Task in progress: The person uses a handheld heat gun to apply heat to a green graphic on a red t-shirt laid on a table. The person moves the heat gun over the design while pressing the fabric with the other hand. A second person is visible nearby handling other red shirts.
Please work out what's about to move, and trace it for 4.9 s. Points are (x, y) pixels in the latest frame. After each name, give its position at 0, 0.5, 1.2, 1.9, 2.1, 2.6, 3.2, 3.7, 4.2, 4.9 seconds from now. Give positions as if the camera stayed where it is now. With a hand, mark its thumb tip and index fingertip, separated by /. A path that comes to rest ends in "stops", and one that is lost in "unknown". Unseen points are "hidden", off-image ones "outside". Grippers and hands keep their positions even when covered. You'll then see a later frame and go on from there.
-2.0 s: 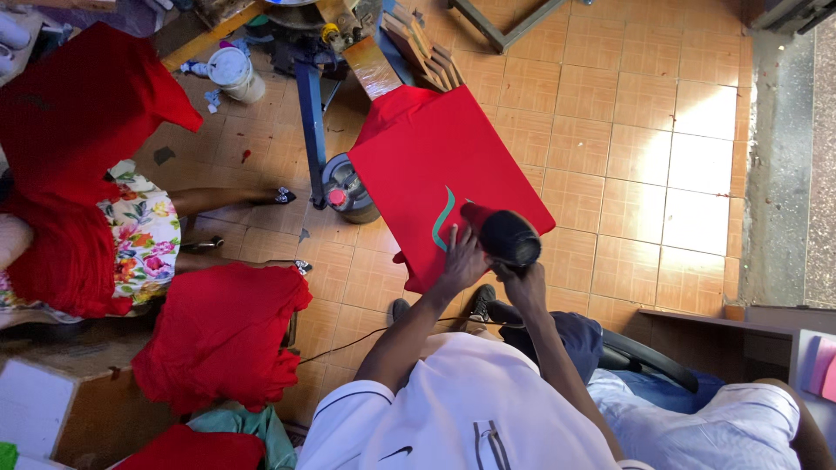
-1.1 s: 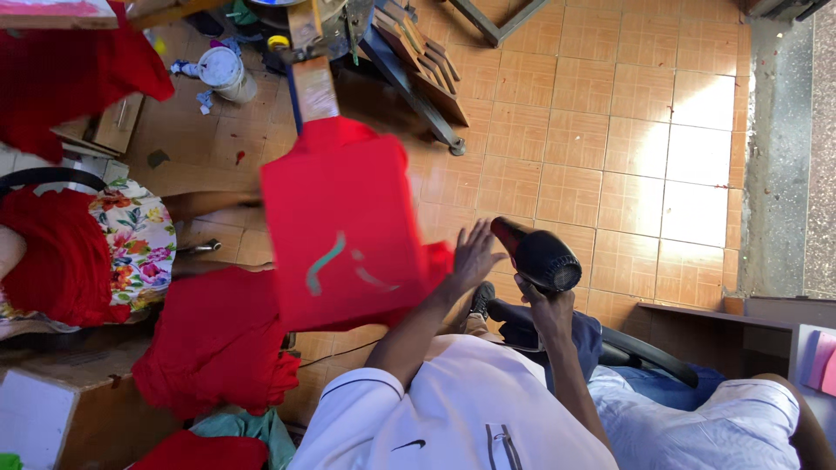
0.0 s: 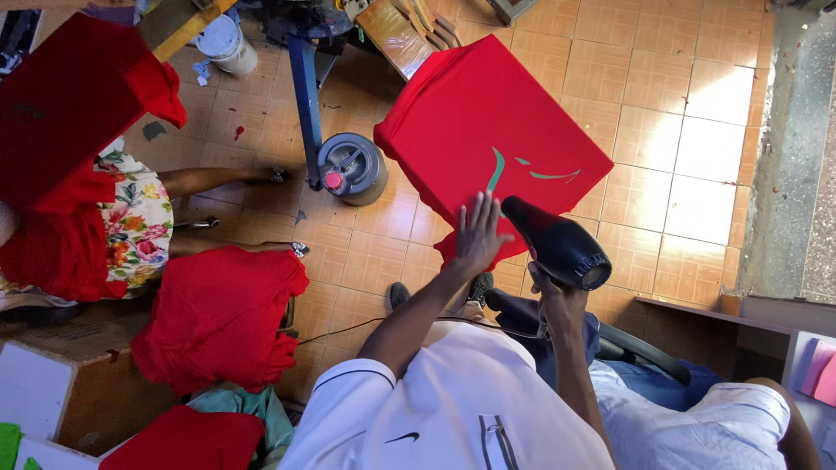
black hair dryer: (562, 247) (554, 238) (581, 235) (553, 219) (540, 231) (527, 209) (535, 209) (549, 206) (585, 215) (536, 237)
red printed t-shirt on platen: (491, 141) (487, 143) (498, 144) (497, 140) (495, 142) (484, 153) (474, 149) (479, 113) (495, 109) (479, 154)
left hand: (513, 231)/(497, 196) (493, 199)/(467, 166) (462, 164)/(434, 138) (443, 160)/(414, 142) (419, 146)/(393, 127) (380, 125)/(378, 126) (343, 90)/(334, 92) (511, 190)/(503, 152) (540, 246)/(540, 209) (483, 211)/(461, 179)
right hand: (530, 268)/(535, 272) (526, 255)/(531, 263) (548, 250)/(553, 254) (531, 240)/(539, 255) (518, 253)/(529, 268) (502, 233)/(512, 244) (514, 231)/(523, 244) (521, 228)/(526, 239) (557, 232)/(565, 245) (513, 261)/(521, 268)

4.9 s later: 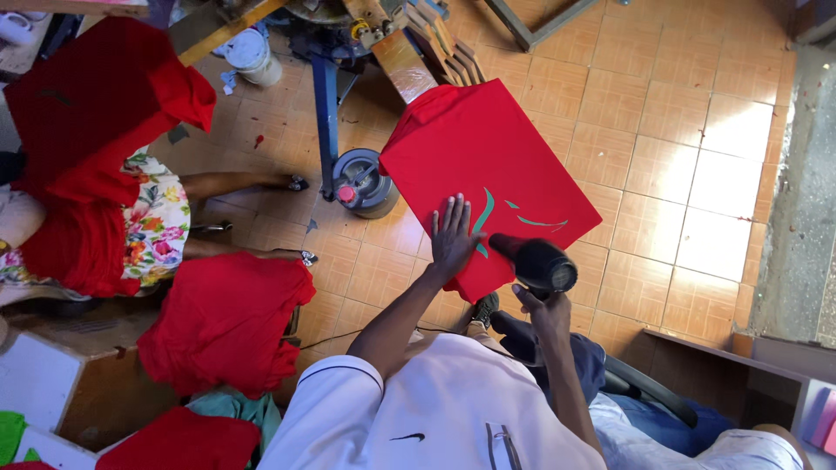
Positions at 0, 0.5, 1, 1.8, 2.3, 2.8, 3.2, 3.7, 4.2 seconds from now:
black hair dryer: (539, 264) (540, 254) (542, 264) (542, 267) (560, 268) (584, 274) (563, 273) stops
red printed t-shirt on platen: (486, 180) (471, 186) (468, 192) (382, 230) (127, 130) stops
red printed t-shirt on platen: hidden hidden hidden hidden (616, 72) (616, 72) (513, 161) stops
left hand: (489, 233)/(469, 201) (460, 224)/(433, 201) (471, 235)/(459, 215) (441, 233)/(452, 222) (466, 226)/(471, 220) (504, 222)/(511, 214) (499, 230)/(485, 199) (497, 232)/(481, 201) (494, 229)/(478, 201)
right hand: (515, 286)/(523, 293) (516, 275)/(524, 282) (519, 280)/(535, 272) (517, 286)/(532, 275) (534, 283)/(550, 275) (550, 291)/(557, 292) (543, 300)/(549, 313) (539, 292)/(554, 289) (532, 297)/(547, 288)

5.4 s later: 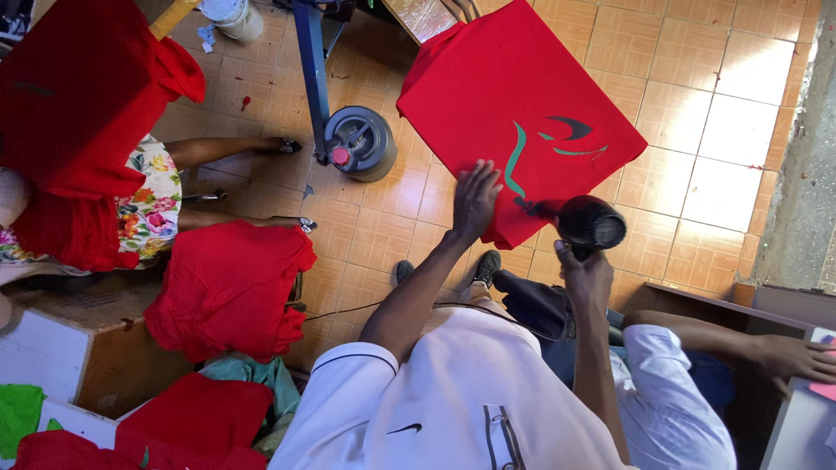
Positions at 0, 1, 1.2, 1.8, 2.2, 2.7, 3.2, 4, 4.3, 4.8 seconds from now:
black hair dryer: (585, 223) (619, 122) (597, 116) (561, 207) (567, 218) (569, 216) (572, 222) (584, 230) (586, 232) (579, 228)
red printed t-shirt on platen: (517, 117) (519, 117) (520, 119) (525, 117) (534, 118) (537, 126) (537, 126) (537, 137) (503, 157) (89, 93)
left hand: (505, 186)/(497, 169) (505, 208)/(495, 178) (504, 210)/(494, 179) (496, 199)/(486, 174) (519, 218)/(504, 180) (501, 200)/(474, 164) (506, 202)/(483, 168) (512, 201)/(488, 170) (510, 202)/(487, 169) (495, 198)/(471, 169)
right hand: (558, 243)/(570, 259) (584, 151)/(595, 157) (565, 149)/(576, 151) (537, 240)/(551, 241) (541, 248)/(556, 252) (544, 248)/(561, 251) (549, 251)/(562, 257) (561, 255)/(573, 257) (560, 256)/(565, 260) (556, 251)/(568, 245)

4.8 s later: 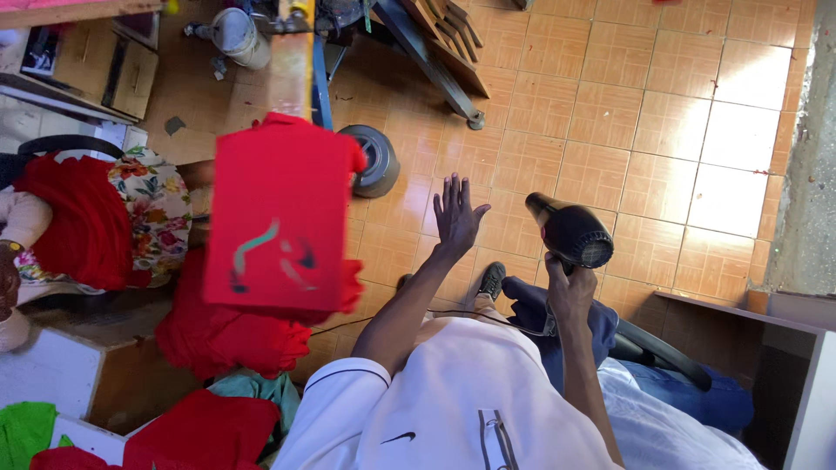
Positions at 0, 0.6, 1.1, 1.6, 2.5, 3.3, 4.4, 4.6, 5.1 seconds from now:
black hair dryer: (572, 232) (602, 235) (555, 235) (535, 199) (523, 189) (614, 149) (599, 162) (634, 166) (572, 221)
red printed t-shirt on platen: hidden (542, 102) (510, 122) (500, 127) (494, 125) (500, 123) (501, 124) (506, 123) (515, 120)
left hand: (491, 206)/(466, 179) (529, 199)/(513, 171) (508, 211)/(493, 181) (498, 219)/(476, 186) (484, 210)/(464, 182) (496, 211)/(474, 180) (490, 212)/(469, 183) (487, 212)/(467, 184) (493, 211)/(477, 185)
right hand: (550, 255)/(562, 250) (575, 257)/(585, 251) (538, 261)/(551, 268) (518, 229)/(527, 231) (507, 216)/(519, 225) (579, 176)/(585, 184) (568, 186)/(576, 195) (596, 187)/(603, 197) (549, 249)/(560, 257)

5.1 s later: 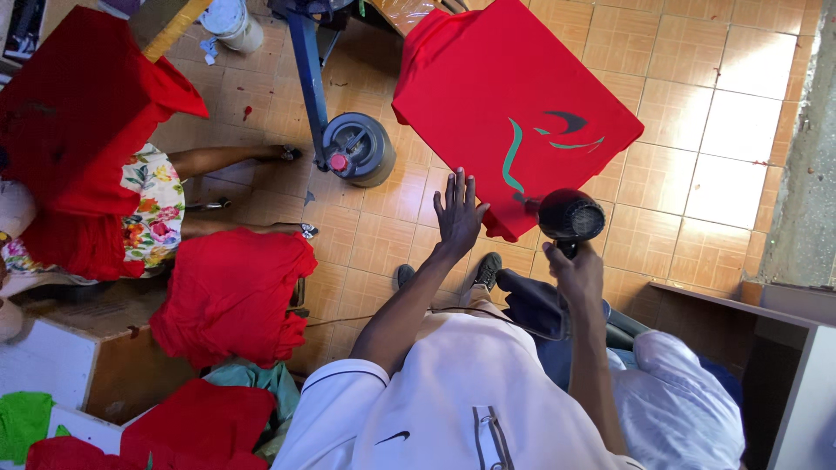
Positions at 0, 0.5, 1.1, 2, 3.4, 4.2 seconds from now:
black hair dryer: (568, 217) (577, 208) (560, 214) (576, 215) (592, 224) (637, 232)
red printed t-shirt on platen: (512, 111) (517, 103) (517, 103) (518, 105) (491, 133) (86, 108)
left hand: (488, 204)/(473, 178) (485, 206)/(479, 182) (483, 203)/(478, 184) (508, 211)/(496, 179) (499, 205)/(468, 171) (503, 202)/(478, 170)
right hand: (544, 245)/(555, 252) (547, 233)/(559, 242) (533, 240)/(547, 248) (544, 244)/(546, 243) (557, 252)/(559, 261) (590, 251)/(596, 246)

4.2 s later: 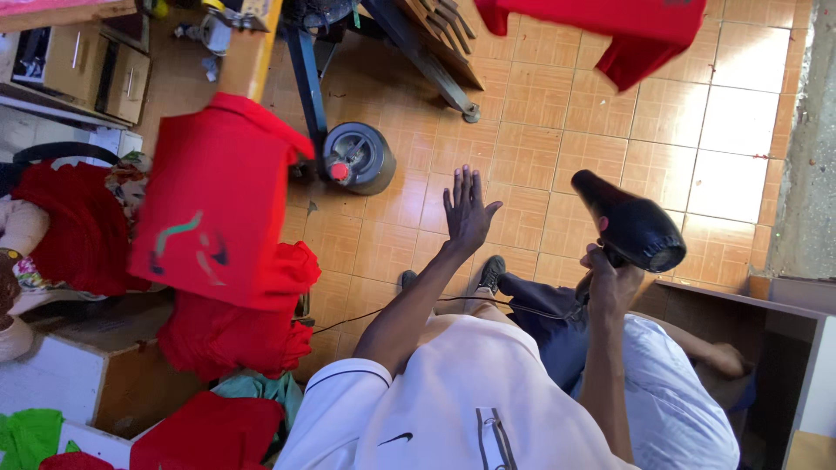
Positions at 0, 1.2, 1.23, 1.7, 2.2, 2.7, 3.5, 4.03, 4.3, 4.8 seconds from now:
black hair dryer: (635, 227) (532, 165) (533, 159) (526, 156) (550, 229) (605, 190) (567, 163) (586, 146) (589, 135) (568, 135)
red printed t-shirt on platen: (614, 23) (485, 127) (485, 127) (485, 124) (486, 125) (488, 126) (486, 127) (480, 128) (477, 129) (473, 130)
left hand: (501, 203)/(475, 172) (496, 217)/(468, 183) (496, 217)/(468, 183) (485, 209)/(462, 181) (484, 196)/(470, 171) (486, 200)/(469, 173) (483, 202)/(466, 176) (486, 203)/(465, 177) (485, 204)/(462, 178) (480, 205)/(457, 179)
right hand: (589, 247)/(595, 243) (515, 191)/(528, 190) (516, 187)/(529, 185) (511, 185)/(527, 184) (526, 257)/(541, 268) (572, 214)/(581, 222) (543, 190)/(554, 198) (559, 175)/(571, 183) (561, 165)/(571, 173) (543, 164)/(554, 170)

